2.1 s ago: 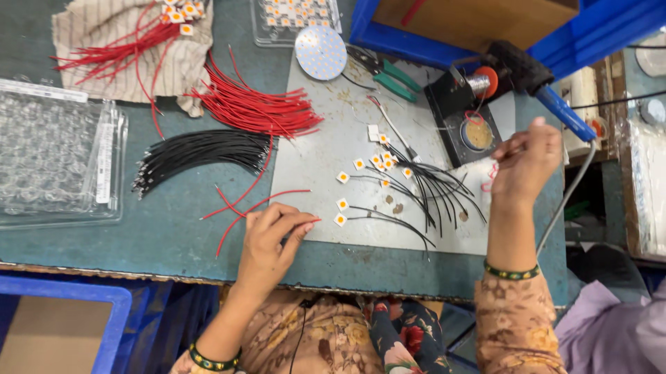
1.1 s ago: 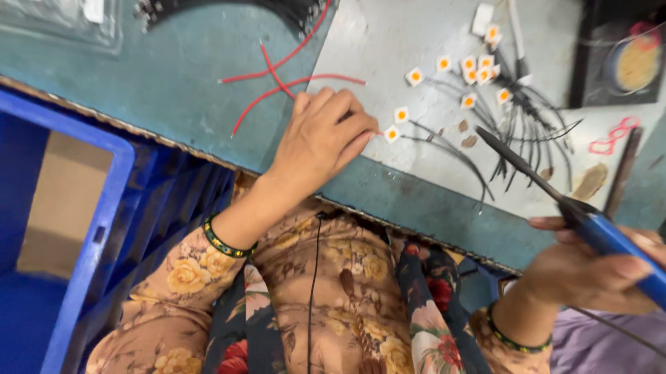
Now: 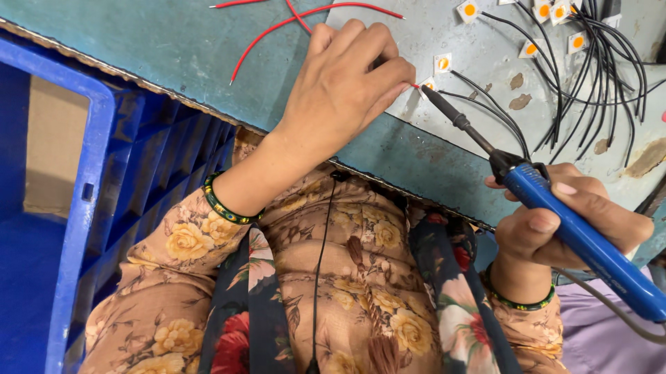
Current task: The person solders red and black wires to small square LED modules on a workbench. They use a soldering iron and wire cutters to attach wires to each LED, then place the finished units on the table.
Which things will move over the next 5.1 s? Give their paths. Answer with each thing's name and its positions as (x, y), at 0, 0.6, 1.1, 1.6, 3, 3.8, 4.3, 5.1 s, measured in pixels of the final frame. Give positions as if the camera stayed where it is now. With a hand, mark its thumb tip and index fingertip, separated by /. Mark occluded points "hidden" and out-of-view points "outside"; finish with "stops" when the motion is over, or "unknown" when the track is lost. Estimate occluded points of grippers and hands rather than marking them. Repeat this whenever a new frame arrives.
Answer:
blue soldering iron: (527, 185) (521, 185) (520, 186) (518, 181) (511, 179) (618, 167) outside outside
right hand: (547, 209)/(587, 188) (537, 212)/(582, 189) (530, 214)/(578, 191) (531, 210)/(578, 185) (523, 212)/(567, 184) outside outside outside

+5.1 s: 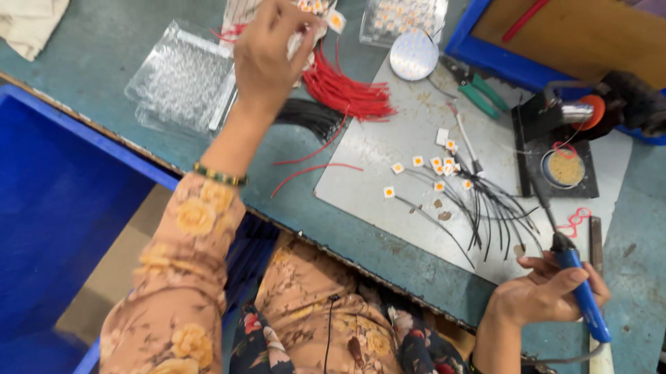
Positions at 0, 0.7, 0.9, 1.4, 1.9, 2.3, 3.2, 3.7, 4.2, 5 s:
blue soldering iron: (567, 257) (560, 264) (553, 265) (555, 269) (561, 273) (562, 274) (558, 263) (560, 257) (540, 272) (440, 267)
short red wire: (311, 169) (311, 169) (311, 169) (311, 169) (311, 169) (311, 169) (295, 179) (302, 170) (306, 188) (305, 186)
square LED module with black wire: (389, 192) (389, 192) (382, 203) (373, 222) stops
left hand: (312, 34)/(306, 26) (349, 179)/(354, 164) (381, 211)/(387, 196) (401, 191)/(407, 176) (430, 196)/(435, 189) (386, 188)/(391, 175) (333, 179)/(332, 168) (345, 169)/(340, 163) (357, 216)/(356, 210) (353, 215)/(355, 211)
right hand: (582, 280)/(581, 271) (573, 283)/(573, 274) (573, 285)/(571, 275) (576, 288)/(573, 280) (583, 292)/(577, 281) (583, 291)/(576, 281) (580, 283)/(571, 273) (580, 272)/(572, 266) (568, 289)/(562, 276) (450, 279)/(472, 267)

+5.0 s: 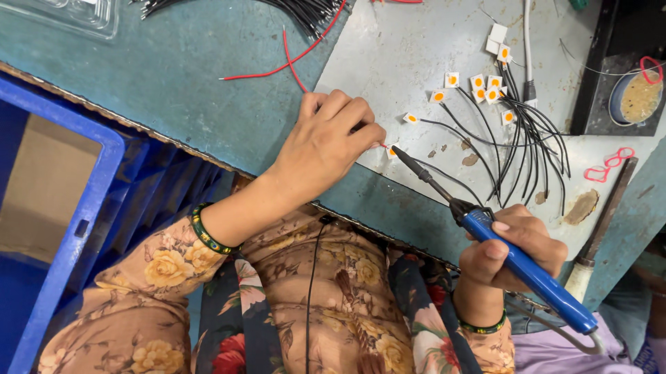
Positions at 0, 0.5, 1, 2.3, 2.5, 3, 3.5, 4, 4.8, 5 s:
blue soldering iron: (478, 224) (468, 221) (455, 218) (524, 251) (572, 267) outside outside (627, 246) outside outside
short red wire: (313, 103) (314, 105) (311, 105) (312, 119) (316, 135) (380, 153) stops
short red wire: (302, 56) (302, 56) (302, 56) (302, 56) (302, 56) (295, 44) (356, 52) (326, 95) (343, 87) (342, 87)
left hand: (371, 144)/(375, 139) (365, 144)/(376, 140) (367, 143)/(374, 140) (365, 159)/(371, 151) (371, 161)/(369, 140) (343, 2)/outside (398, 87)/(403, 79) (384, 117)/(390, 111) (391, 117)/(401, 110) (390, 117)/(399, 108)
right hand: (497, 246)/(516, 227) (489, 244)/(511, 226) (476, 239)/(503, 222) (570, 260)/(580, 241) (593, 261)/(600, 243) (619, 270)/(618, 250) (621, 264)/(615, 242) (576, 249)/(581, 222) outside outside

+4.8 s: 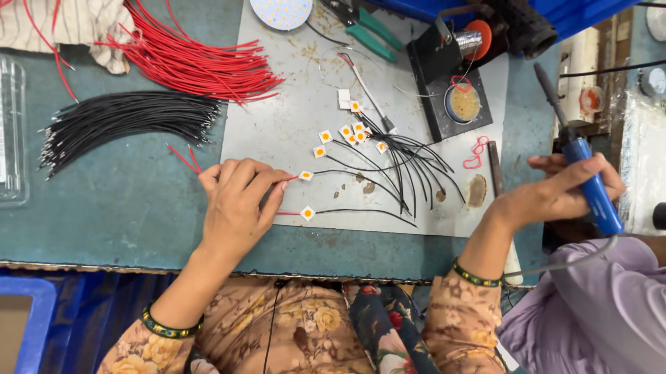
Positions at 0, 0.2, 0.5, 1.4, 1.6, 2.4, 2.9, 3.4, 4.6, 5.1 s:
blue soldering iron: (576, 152) (580, 124) (552, 91) (509, 63) stops
red-handled wire cutters: hidden hidden hidden outside outside (477, 63) (379, 211) (354, 222) (347, 228) (354, 219)
short red wire: (229, 179) (228, 179) (225, 183) (228, 190) (226, 191) (227, 192) (257, 214) (279, 224) (286, 228) (276, 220)
left hand: (281, 186)/(285, 178) (280, 186)/(283, 177) (278, 187)/(283, 179) (286, 191)/(285, 186) (284, 192)/(284, 186) (288, 188)/(288, 183) (299, 211)/(305, 202) (317, 227)/(322, 215) (315, 229)/(323, 214) (306, 219)/(316, 208)
right hand: (600, 166)/(595, 160) (598, 136)/(591, 134) (576, 94)/(563, 98) (504, 56)/(501, 63) outside (517, 80)/(484, 104) (381, 205)/(380, 193) (335, 219)/(346, 193) (338, 215)/(344, 204) (337, 227)/(337, 209)

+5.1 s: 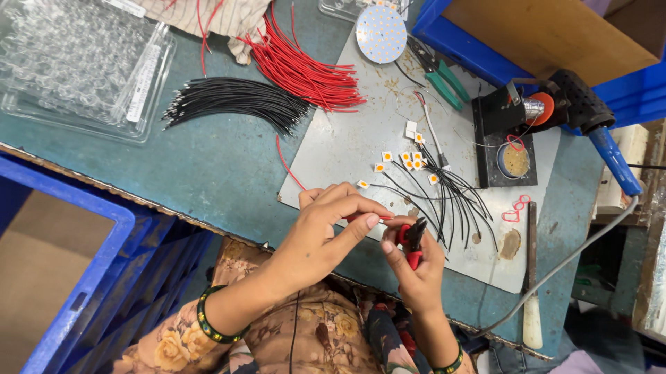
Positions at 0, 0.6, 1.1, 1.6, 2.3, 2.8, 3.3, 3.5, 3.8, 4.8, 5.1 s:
blue soldering iron: (603, 141) (603, 141) (603, 141) (603, 141) (603, 141) (603, 141) (603, 141) (603, 141) (603, 141) (605, 246) (492, 237)
red-handled wire cutters: (412, 239) (480, 145) outside hidden hidden hidden hidden hidden hidden hidden hidden
short red wire: (354, 217) (279, 180) (271, 181) (278, 170) (305, 186) (302, 189) (298, 190) (298, 192) (300, 190) (308, 194) (303, 195)
square LED module with black wire: (363, 184) (363, 184) (363, 184) (363, 184) (388, 190) (381, 196) (379, 198) (379, 198) (368, 201) stops
left hand: (377, 224)/(386, 218) (321, 190)/(328, 181) (322, 193)/(326, 184) (329, 184)/(331, 172) (344, 197)/(346, 190) (341, 199)/(343, 193) (337, 199)/(342, 193) (337, 201)/(343, 194) (340, 201)/(344, 195) (350, 205)/(353, 199) (352, 206)/(353, 201)
right hand: (386, 242)/(389, 226) (475, 142)/(468, 118) outside (602, 30)/(595, 23) (398, 209)/(385, 189) (398, 214)/(379, 194) (397, 209)/(381, 198) (400, 205)/(389, 195) (500, 179)/(509, 180) (609, 266)/(597, 252) (489, 257)/(495, 245)

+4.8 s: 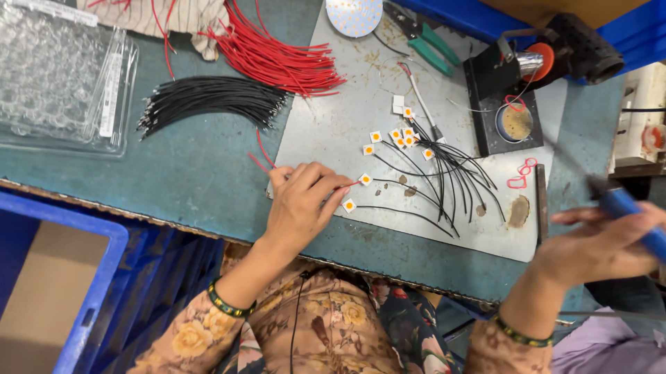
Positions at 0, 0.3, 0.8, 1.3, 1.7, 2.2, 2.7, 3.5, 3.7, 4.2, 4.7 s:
blue soldering iron: (618, 204) (472, 213) (449, 222) (441, 221) (436, 220) (431, 221) (422, 217) (431, 213) (434, 218) (515, 222) (545, 233)
short red wire: (299, 185) (295, 187) (296, 184) (296, 184) (296, 185) (295, 184) (296, 184) (297, 181) (298, 181) (295, 198) (278, 189)
square LED module with black wire: (365, 180) (365, 180) (365, 180) (365, 180) (365, 180) (365, 180) (365, 180) (365, 185) (364, 184) (360, 200) (354, 195)
square LED module with black wire: (368, 150) (368, 150) (368, 150) (368, 150) (368, 150) (368, 150) (368, 150) (368, 150) (368, 150) (368, 150) (351, 164)
left hand: (344, 191)/(346, 184) (347, 191)/(347, 186) (348, 192)/(347, 187) (347, 192)/(347, 188) (347, 192)/(347, 188) (347, 193)/(346, 190) (346, 194)/(346, 189) (343, 190)/(338, 193) (344, 190)/(340, 190) (343, 208)/(339, 196) (355, 168)/(356, 156)
right hand: (638, 223)/(624, 209) (494, 229)/(503, 215) (469, 234)/(480, 215) (459, 233)/(474, 216) (454, 230)/(469, 214) (449, 230)/(466, 215) (437, 222)/(452, 212) (452, 214)/(470, 204) (463, 221)/(480, 209) (557, 240)/(552, 227) (585, 250)/(571, 239)

